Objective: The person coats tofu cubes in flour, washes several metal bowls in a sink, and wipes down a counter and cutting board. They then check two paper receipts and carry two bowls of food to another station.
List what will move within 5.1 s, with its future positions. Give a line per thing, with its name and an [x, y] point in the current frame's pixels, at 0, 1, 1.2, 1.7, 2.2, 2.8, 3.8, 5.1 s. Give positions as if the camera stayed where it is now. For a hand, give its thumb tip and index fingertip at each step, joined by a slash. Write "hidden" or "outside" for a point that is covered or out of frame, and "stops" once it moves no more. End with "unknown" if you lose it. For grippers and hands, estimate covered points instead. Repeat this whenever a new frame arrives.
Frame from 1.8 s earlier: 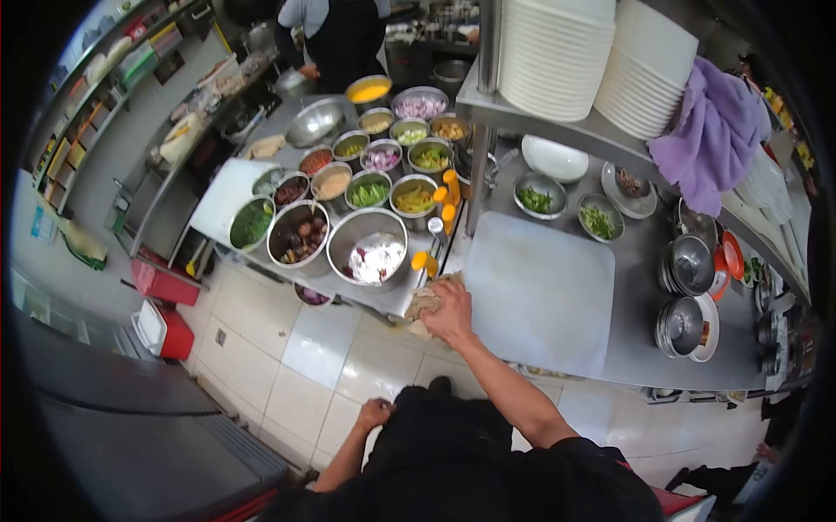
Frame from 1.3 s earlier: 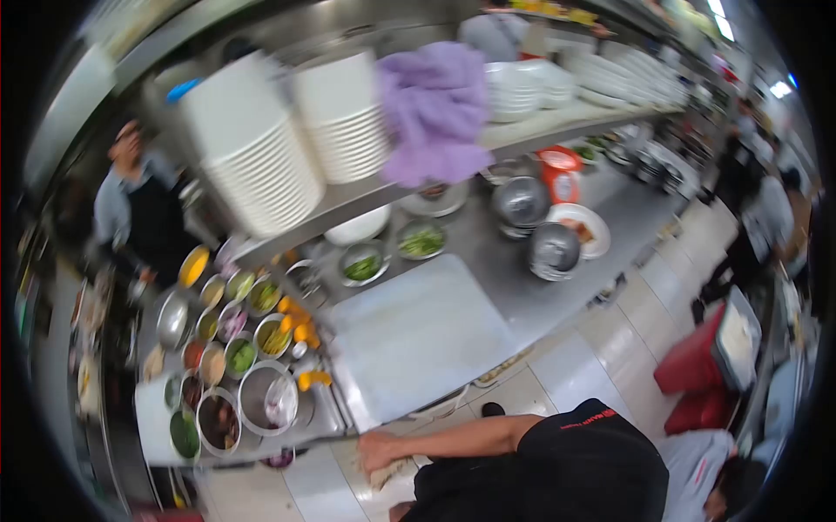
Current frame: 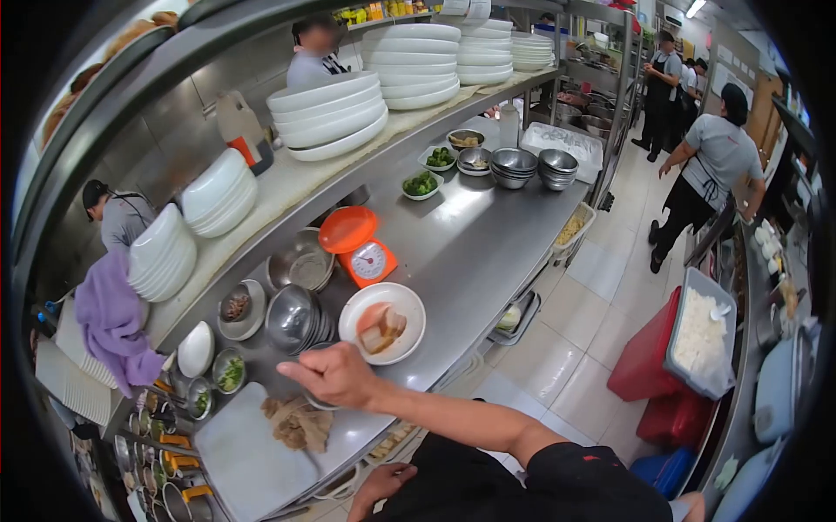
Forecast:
short paper receipt: [452, 7] [452, 7] [452, 7] [476, 8] [595, 96] [578, 84] [572, 93] [574, 92]
long paper receipt: [479, 8] [479, 8] [479, 8] [487, 5] [597, 84] [592, 79] [581, 78] [579, 79]
left hand: [416, 465]/[411, 466] [432, 17]/[393, 19] [433, 9]/[390, 10] [475, 14]/[467, 17] [591, 96]/[592, 98] [578, 87]/[575, 88] [572, 97]/[568, 99] [575, 96]/[570, 97]
right hand: [296, 366]/[319, 373] [630, 317]/[630, 319] [644, 247]/[645, 250] [604, 199]/[603, 200] [602, 96]/[594, 95] [595, 76]/[587, 76] [583, 73]/[573, 76] [580, 73]/[572, 76]

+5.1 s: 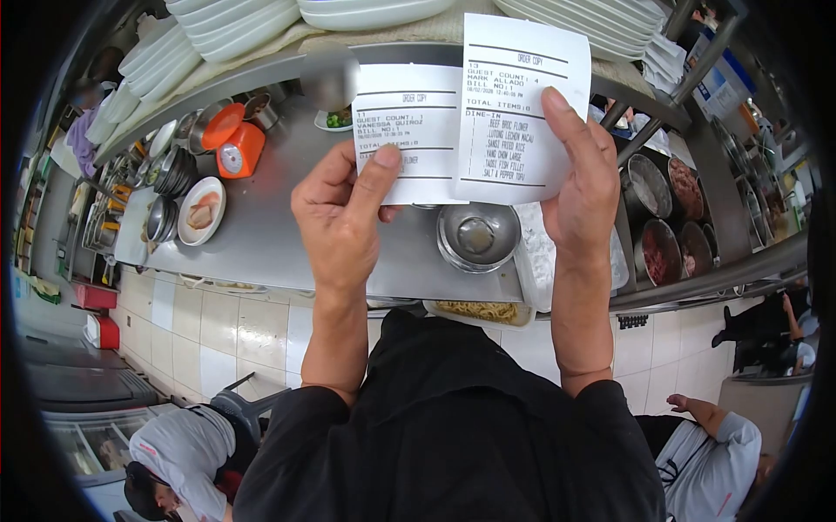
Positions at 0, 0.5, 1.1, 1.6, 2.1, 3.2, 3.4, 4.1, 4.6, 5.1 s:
short paper receipt: [406, 134] [414, 136] [387, 133] [282, 122] [216, 136] hidden hidden hidden hidden hidden
long paper receipt: [522, 111] [527, 112] [490, 108] [349, 95] [270, 106] [672, 1] [673, 2] [672, 35] [667, 32] hidden
left hand: [387, 149]/[391, 141] [397, 151]/[400, 142] [377, 149]/[383, 142] [286, 137]/[299, 120] [241, 129]/[251, 110] [374, 317]/[362, 309] [369, 323]/[358, 318] [375, 330]/[365, 327] [362, 340]/[356, 340] [341, 382]/[343, 386]
right hand: [557, 98]/[517, 86] [564, 102]/[522, 90] [518, 92]/[481, 88] [347, 86]/[350, 72] [259, 105]/[270, 82] [676, 12]/[684, 19] [674, 9]/[683, 15] [660, 16]/[679, 30] [669, 60]/[695, 52] [443, 343]/[449, 343]

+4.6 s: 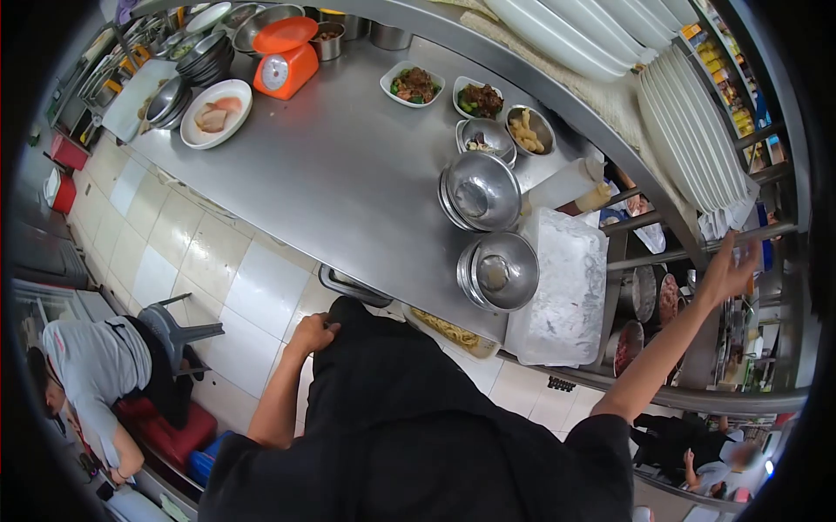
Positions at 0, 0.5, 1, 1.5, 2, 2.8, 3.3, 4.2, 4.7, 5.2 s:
white bowl of beef and broccoli: [413, 85] [413, 85] [413, 85] [413, 85] [413, 85] [403, 104] [378, 160] [368, 340] [390, 490] outside
white bowl of beef and broccoli: [478, 99] [478, 99] [478, 99] [478, 99] [478, 99] [478, 99] [478, 99] [444, 87] [389, 213] outside
left hand: [338, 323]/[329, 319] [285, 346]/[286, 350] [295, 326]/[293, 329] [331, 283]/[330, 280] [339, 147]/[343, 144] [374, 106]/[382, 104] [338, 141]/[346, 144] [423, 82]/[429, 85] [356, 197]/[366, 196] [425, 509]/[437, 508]
right hand: [729, 230]/[749, 235] [439, 366]/[442, 366] [421, 384]/[429, 380] [388, 403]/[393, 403] [351, 302]/[356, 304] [369, 213]/[384, 210] [372, 193]/[388, 189] [336, 370]/[367, 369] [356, 495]/[376, 495] outside

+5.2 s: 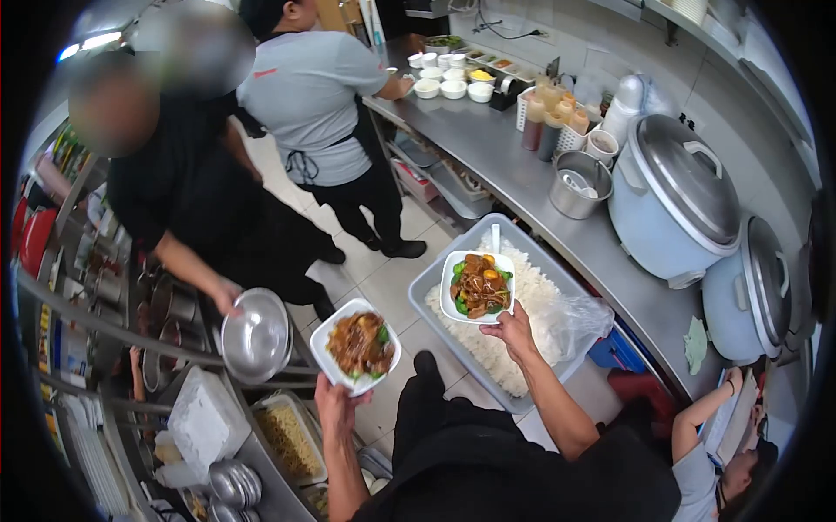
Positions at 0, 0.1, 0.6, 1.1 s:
white bowl of beef and broccoli: [478, 287] [492, 264] [516, 174] [510, 152]
white bowl of beef and broccoli: [357, 346] [384, 293] [456, 141] [470, 122]
left hand: [346, 383]/[342, 363] [367, 327]/[363, 311] [446, 159]/[440, 158] [462, 140]/[456, 145]
right hand: [499, 313]/[498, 294] [508, 292]/[507, 277] [520, 195]/[524, 192] [511, 170]/[520, 176]

